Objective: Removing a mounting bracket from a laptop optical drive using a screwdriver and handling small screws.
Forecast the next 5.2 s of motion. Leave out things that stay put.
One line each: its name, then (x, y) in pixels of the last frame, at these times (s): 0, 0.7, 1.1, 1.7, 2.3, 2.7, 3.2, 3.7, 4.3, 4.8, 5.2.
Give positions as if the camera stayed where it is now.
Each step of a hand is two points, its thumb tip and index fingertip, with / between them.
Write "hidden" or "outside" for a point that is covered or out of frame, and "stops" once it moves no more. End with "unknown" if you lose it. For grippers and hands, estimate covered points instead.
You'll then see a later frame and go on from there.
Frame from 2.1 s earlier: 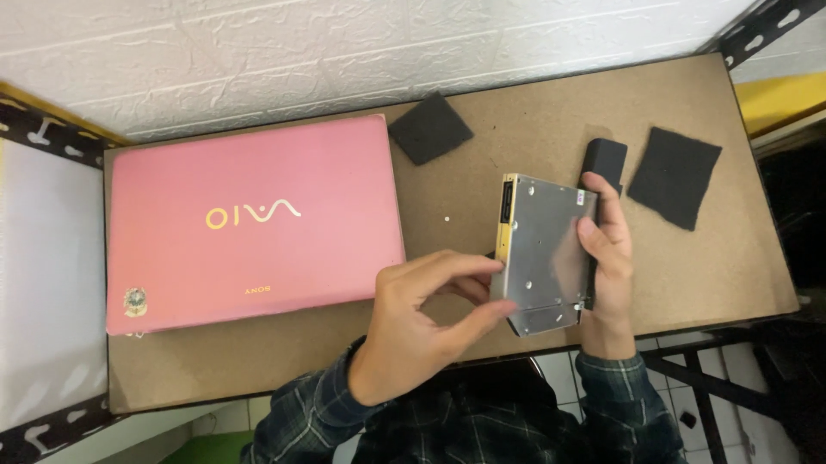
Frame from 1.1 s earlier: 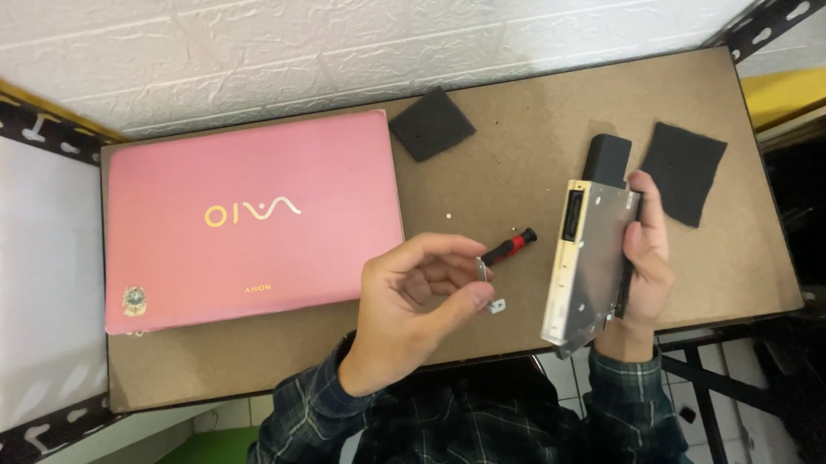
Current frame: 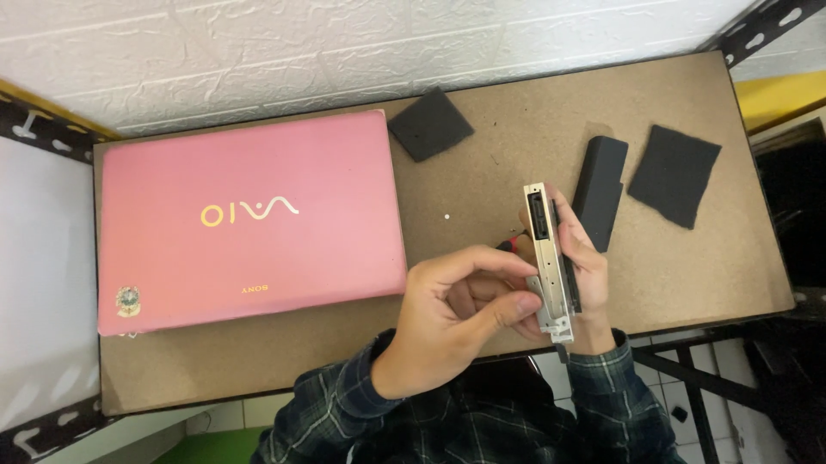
silver laptop optical drive: (550, 268) (540, 264) (551, 258) (634, 276) (611, 291) (616, 300) (639, 290) (627, 285) (538, 225) (537, 203) (561, 191)
small metal mounting bracket: (545, 307) (517, 304) (517, 306) (482, 316) (512, 336) (518, 327) (523, 327) (500, 335) (471, 296) (450, 268) (434, 247)
left hand: (536, 305)/(537, 279) (518, 303)/(524, 279) (512, 306)/(514, 270) (477, 308)/(496, 291) (504, 335)/(503, 324) (506, 326)/(524, 304) (508, 321)/(522, 318) (508, 289)/(540, 318) (475, 265)/(495, 241) (481, 271)/(481, 258) (449, 267)/(453, 205)
right hand: (561, 222)/(540, 189) (570, 224)/(564, 187) (575, 230)/(563, 181) (656, 261)/(625, 214) (647, 289)/(630, 237) (651, 296)/(639, 242) (677, 283)/(680, 231) (688, 259)/(676, 227) (677, 183)/(562, 136) (580, 221)/(575, 145) (600, 219)/(606, 149)

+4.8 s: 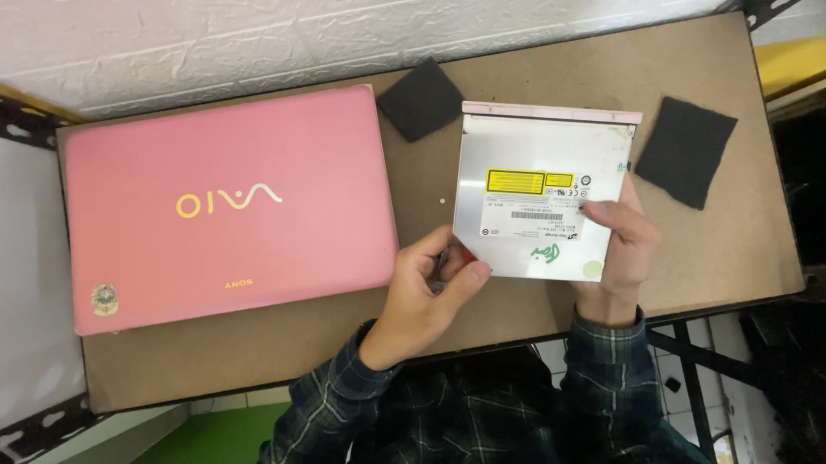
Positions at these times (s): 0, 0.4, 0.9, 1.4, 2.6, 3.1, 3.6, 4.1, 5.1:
silver laptop optical drive: (542, 192) (568, 177) (573, 174) (573, 175) (573, 175) (568, 172) (558, 173) stops
small metal mounting bracket: (447, 264) (430, 241) (444, 241) (448, 234) (463, 243) (471, 239) (489, 253) (483, 257) (457, 261)
left hand: (481, 267)/(481, 252) (446, 263)/(450, 194) (443, 236)/(460, 210) (449, 240)/(464, 206) (452, 234)/(446, 216) (455, 242)/(454, 223) (471, 257)/(477, 246) (466, 256)/(472, 245) (446, 251)/(457, 236)
right hand: (589, 212)/(586, 126) (611, 209)/(619, 129) (616, 211)/(613, 138) (613, 209)/(615, 143) (622, 207)/(605, 136) (620, 201)/(595, 145) (610, 190)/(584, 146) (608, 192)/(582, 148) (607, 187)/(576, 147)

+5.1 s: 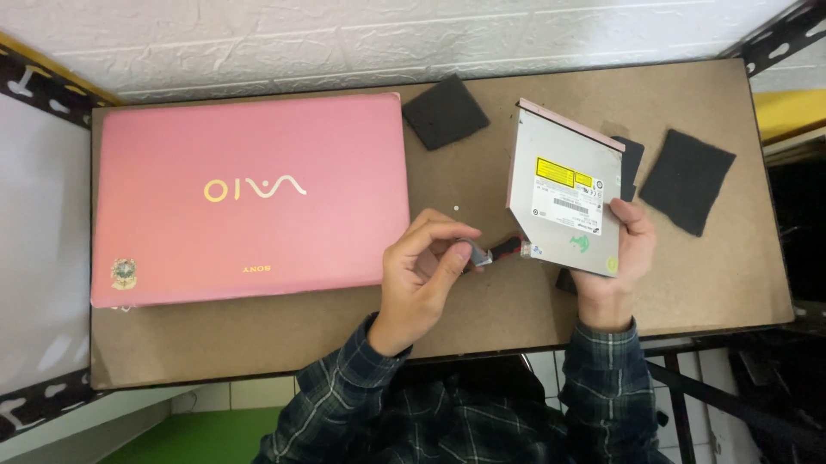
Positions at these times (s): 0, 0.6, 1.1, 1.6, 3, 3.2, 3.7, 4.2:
silver laptop optical drive: (565, 188) (566, 190) (575, 194) (583, 194) (586, 194) (592, 187) (602, 200) (526, 244)
small metal mounting bracket: (476, 255) (493, 256) (506, 258) (524, 260) (513, 246) (504, 248) (475, 225) (436, 168)
left hand: (467, 245)/(478, 232) (492, 260)/(495, 227) (502, 265)/(507, 234) (520, 286)/(522, 228) (517, 272)/(508, 217) (511, 273)/(499, 221) (485, 246)/(461, 177) (485, 235)/(483, 173)
right hand: (615, 202)/(587, 165) (612, 205)/(583, 172) (615, 205)/(583, 175) (618, 196)/(583, 172) (607, 205)/(568, 174) (610, 206)/(569, 152) (584, 200)/(517, 168) (526, 239)/(488, 243)

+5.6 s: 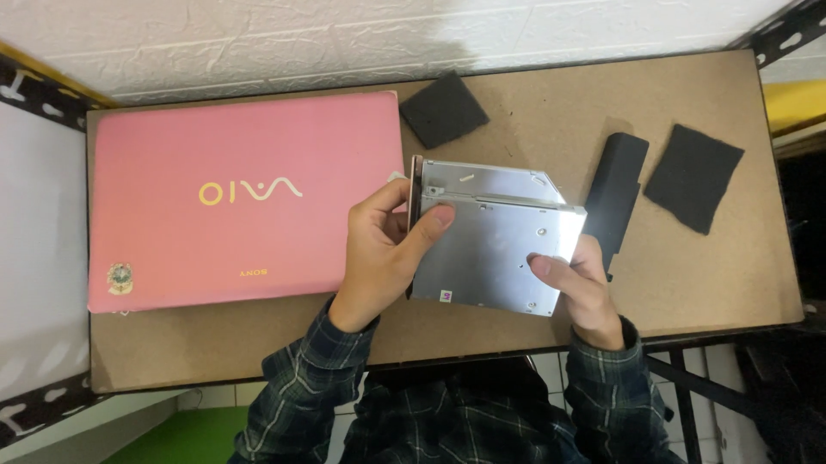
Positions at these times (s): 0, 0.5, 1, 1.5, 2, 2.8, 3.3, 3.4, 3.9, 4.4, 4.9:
silver laptop optical drive: (493, 238) (490, 250) (493, 256) (512, 234) (507, 216) (516, 266) (523, 253) (522, 256) (525, 257) (525, 258) (532, 284)
left hand: (449, 207)/(443, 209) (450, 195)/(452, 203) (449, 196)/(462, 205) (448, 206)/(467, 206) (443, 209)/(463, 211) (459, 236)/(469, 234) (461, 232)/(487, 235) (453, 230)/(480, 242) (458, 231)/(478, 244) (458, 233)/(482, 254) (467, 235)/(483, 267)
right hand: (545, 261)/(522, 252) (565, 270)/(531, 258) (559, 244)/(537, 173) (612, 238)/(562, 208) (591, 248)/(559, 212) (587, 247)/(540, 163) (601, 238)/(560, 156) (613, 241)/(563, 161) (631, 248)/(570, 172) (595, 256)/(585, 188) (638, 239)/(592, 240)

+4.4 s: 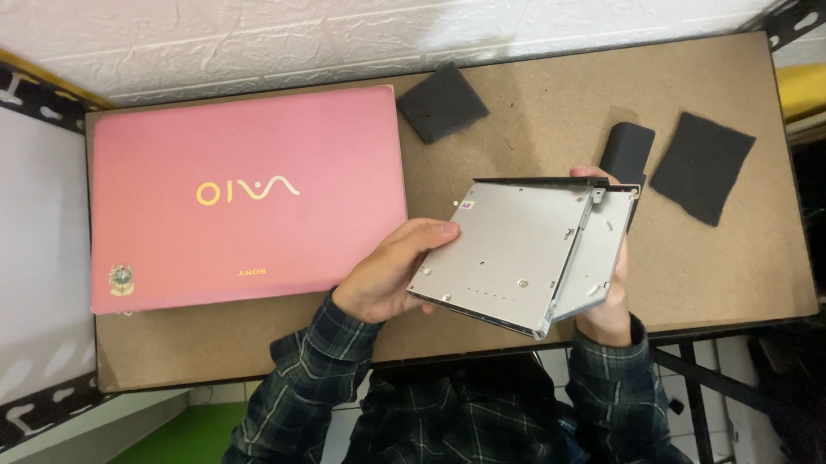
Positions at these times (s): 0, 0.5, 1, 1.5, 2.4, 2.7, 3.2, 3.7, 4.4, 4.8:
silver laptop optical drive: (524, 253) (531, 280) (534, 278) (550, 242) (554, 252) (543, 256) (517, 256) (514, 257) (514, 277) (505, 276)
small metal mounting bracket: hidden hidden hidden (442, 210) (441, 205) (435, 199) (420, 199) (421, 204) (418, 217) (403, 210)
left hand: (455, 229)/(480, 249) (465, 231)/(481, 262) (468, 233)/(482, 268) (421, 230)/(476, 233) (453, 240)/(478, 226) (441, 237)/(472, 214) (429, 226)/(462, 205) (436, 221)/(464, 208) (438, 238)/(460, 239) (442, 250)/(449, 227)
right hand: (596, 251)/(586, 180) (640, 232)/(593, 234) (650, 263)/(590, 238) (594, 260)/(621, 211) (590, 265)/(609, 252) (573, 286)/(609, 273) (557, 292)/(573, 290) (587, 325)/(585, 302) (557, 309)/(612, 248) (555, 277)/(568, 255)

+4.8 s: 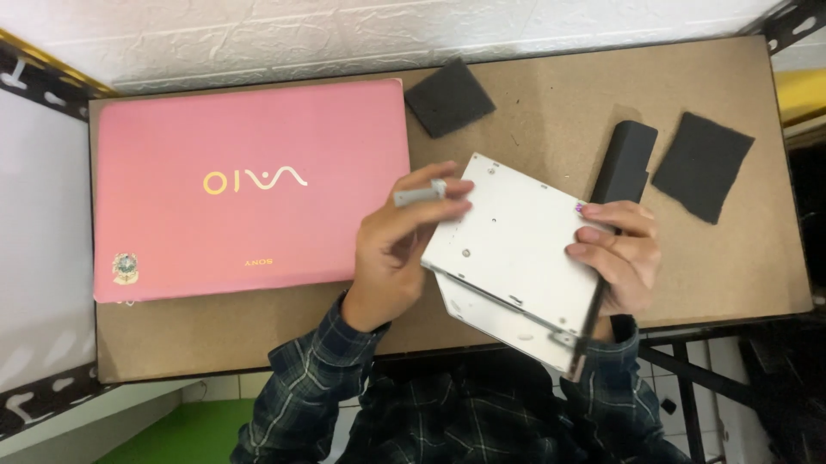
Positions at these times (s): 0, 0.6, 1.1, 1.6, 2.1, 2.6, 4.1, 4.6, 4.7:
silver laptop optical drive: (516, 262) (506, 246) (507, 218) (498, 223) (497, 224) (531, 221) (568, 195) stops
small metal mounting bracket: (419, 193) (428, 197) (416, 185) (416, 182) (418, 184) (389, 186) hidden hidden hidden
left hand: (457, 234)/(466, 210) (453, 224)/(473, 210) (439, 219)/(457, 209) (438, 206)/(461, 204) (438, 209)/(459, 208) (407, 194)/(399, 242) (412, 415)/(429, 424) unknown
right hand: (564, 265)/(576, 244) (586, 212)/(587, 209) (596, 229)/(565, 175) (588, 231)/(603, 159) (585, 228)/(607, 156) (587, 225)/(621, 141) (615, 205)/(628, 142) stops

